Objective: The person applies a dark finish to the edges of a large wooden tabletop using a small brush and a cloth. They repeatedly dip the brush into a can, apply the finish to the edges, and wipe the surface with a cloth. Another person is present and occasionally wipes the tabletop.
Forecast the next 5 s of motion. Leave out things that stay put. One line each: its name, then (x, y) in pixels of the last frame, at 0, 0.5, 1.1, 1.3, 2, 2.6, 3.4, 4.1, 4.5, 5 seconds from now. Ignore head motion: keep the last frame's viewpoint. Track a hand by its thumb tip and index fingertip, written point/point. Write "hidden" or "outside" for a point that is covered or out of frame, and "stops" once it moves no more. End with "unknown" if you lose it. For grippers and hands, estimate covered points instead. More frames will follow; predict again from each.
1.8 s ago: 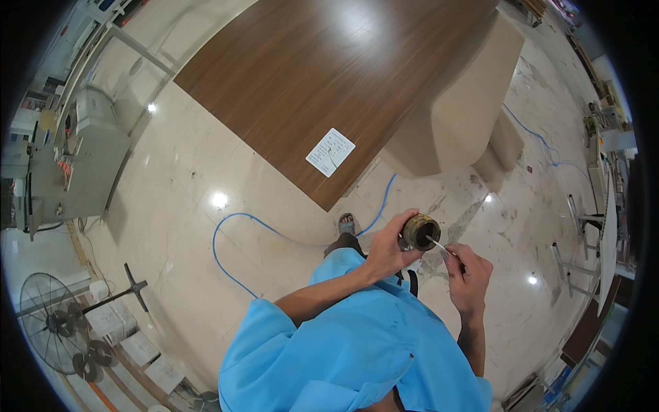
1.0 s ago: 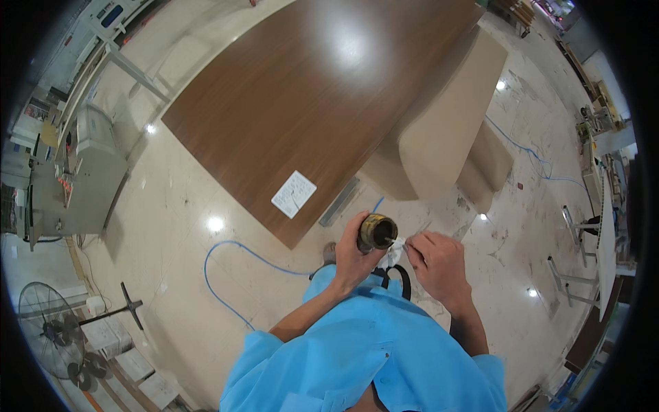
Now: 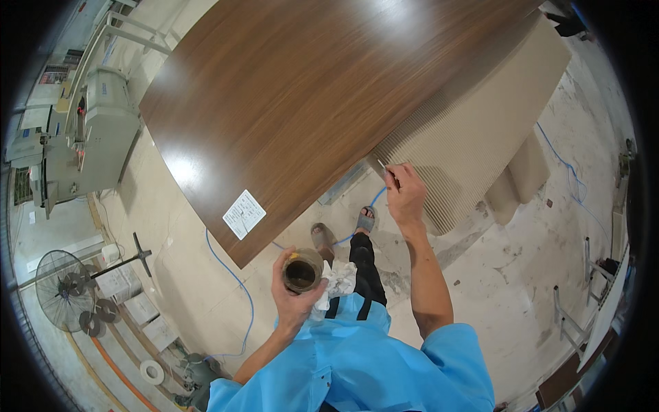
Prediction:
small jar of dark finish: (302, 272) (304, 271) (300, 271) (298, 271) (302, 271) (353, 225) (334, 224) (320, 240) stops
small thin brush: (389, 173) (385, 165) (378, 170) (381, 168) (390, 160) (378, 228) (393, 198) (382, 169) (379, 171) (377, 177)
stained white cloth: (336, 284) (337, 283) (332, 283) (331, 284) (331, 286) (362, 256) (351, 256) (347, 263) stops
left hand: (327, 282)/(291, 249) (330, 279)/(294, 249) (324, 280)/(289, 250) (323, 280)/(289, 251) (327, 280)/(292, 250) (365, 240)/(336, 198) (354, 238)/(321, 201) (340, 250)/(310, 221) stops
right hand: (387, 174)/(389, 169) (383, 168)/(384, 165) (378, 171)/(381, 167) (381, 168)/(384, 164) (383, 165)/(386, 164) (387, 234)/(393, 228) (388, 207)/(389, 201) (381, 171)/(384, 167) (378, 172)/(383, 168) (372, 177)/(374, 176)

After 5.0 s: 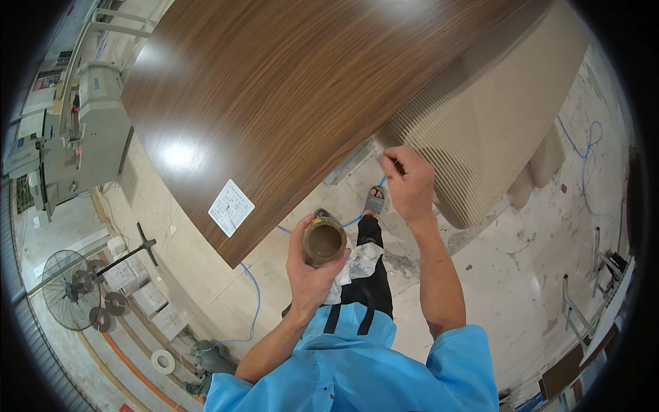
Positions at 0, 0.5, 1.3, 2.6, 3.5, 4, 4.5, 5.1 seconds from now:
small jar of dark finish: (323, 239) (316, 242) (309, 243) (320, 234) (337, 218) (322, 229) (319, 301) (302, 292)
small thin brush: (389, 159) (385, 157) (378, 159) (410, 131) hidden hidden hidden hidden
stained white cloth: (358, 265) (351, 266) (343, 267) (353, 259) (364, 246) (433, 68) (300, 258) (403, 122)
left hand: (348, 253)/(313, 217) (339, 254)/(304, 219) (333, 254)/(297, 220) (344, 245)/(309, 212) (365, 229)/(316, 192) (355, 240)/(301, 203) (357, 312)/(287, 268) (336, 303)/(273, 263)
right hand: (383, 159)/(386, 158) (377, 160)/(381, 160) (376, 164)/(380, 167) (407, 134)/(416, 134) (358, 248)/(355, 214) (442, 85)/(441, 58) (320, 270)/(307, 246) (407, 146)/(420, 125)

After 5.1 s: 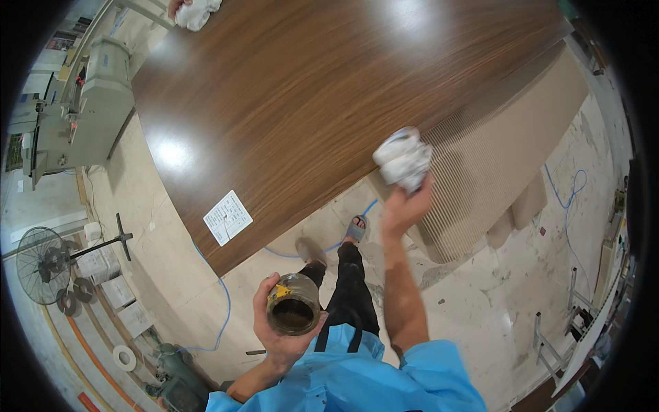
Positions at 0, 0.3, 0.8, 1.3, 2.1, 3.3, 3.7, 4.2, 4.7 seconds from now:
small jar of dark finish: (293, 305) (281, 319) (271, 339) (260, 347) (212, 359) (92, 121) (91, 81) (108, 27) outside
small thin brush: hidden hidden hidden (336, 355) (203, 333) (94, 104) (93, 66) (114, 13) outside
stained white cloth: (403, 159) (297, 284) (301, 364) (309, 364) (236, 380) (97, 131) (95, 93) (116, 36) (134, 11)
left hand: (324, 318)/(268, 275) (310, 329)/(257, 291) (295, 346)/(250, 322) (282, 354)/(243, 333) (234, 376)/(204, 340) (94, 131)/(97, 108) (91, 89)/(96, 70) (106, 32)/(118, 20) (129, 7)/outside
right hand: (402, 181)/(418, 164) (308, 297)/(310, 271) (305, 371)/(306, 331) (336, 363)/(325, 349) (214, 331)/(214, 328) (207, 27)/(214, 26) outside outside outside

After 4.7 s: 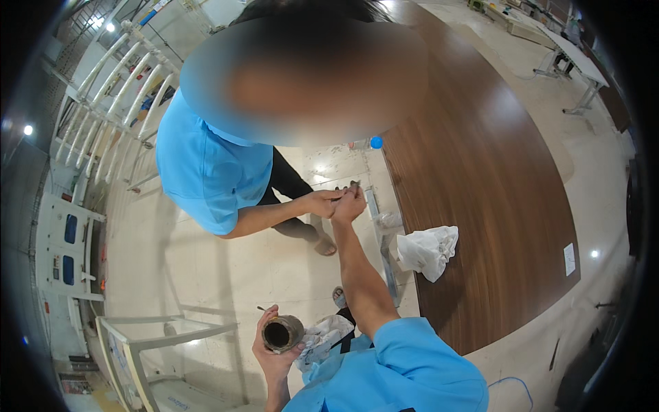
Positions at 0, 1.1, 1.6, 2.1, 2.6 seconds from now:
small jar of dark finish: (281, 333) (322, 274) (316, 264) (314, 267) (312, 270)
small thin brush: (263, 309) (303, 249) (297, 240) (293, 245) (291, 248)
stained white cloth: (323, 338) (352, 278) (348, 268) (343, 269) (344, 274)
flat metal scraper blade: (352, 188) (375, 219) (383, 202) (371, 215) (366, 222)
left hand: (307, 343)/(275, 313) (346, 286)/(316, 253) (342, 273)/(309, 246) (340, 274)/(305, 249) (338, 274)/(303, 254)
right hand: (355, 185)/(350, 185) (378, 228)/(379, 232) (379, 206)/(381, 217) (365, 207)/(370, 215) (355, 223)/(361, 229)

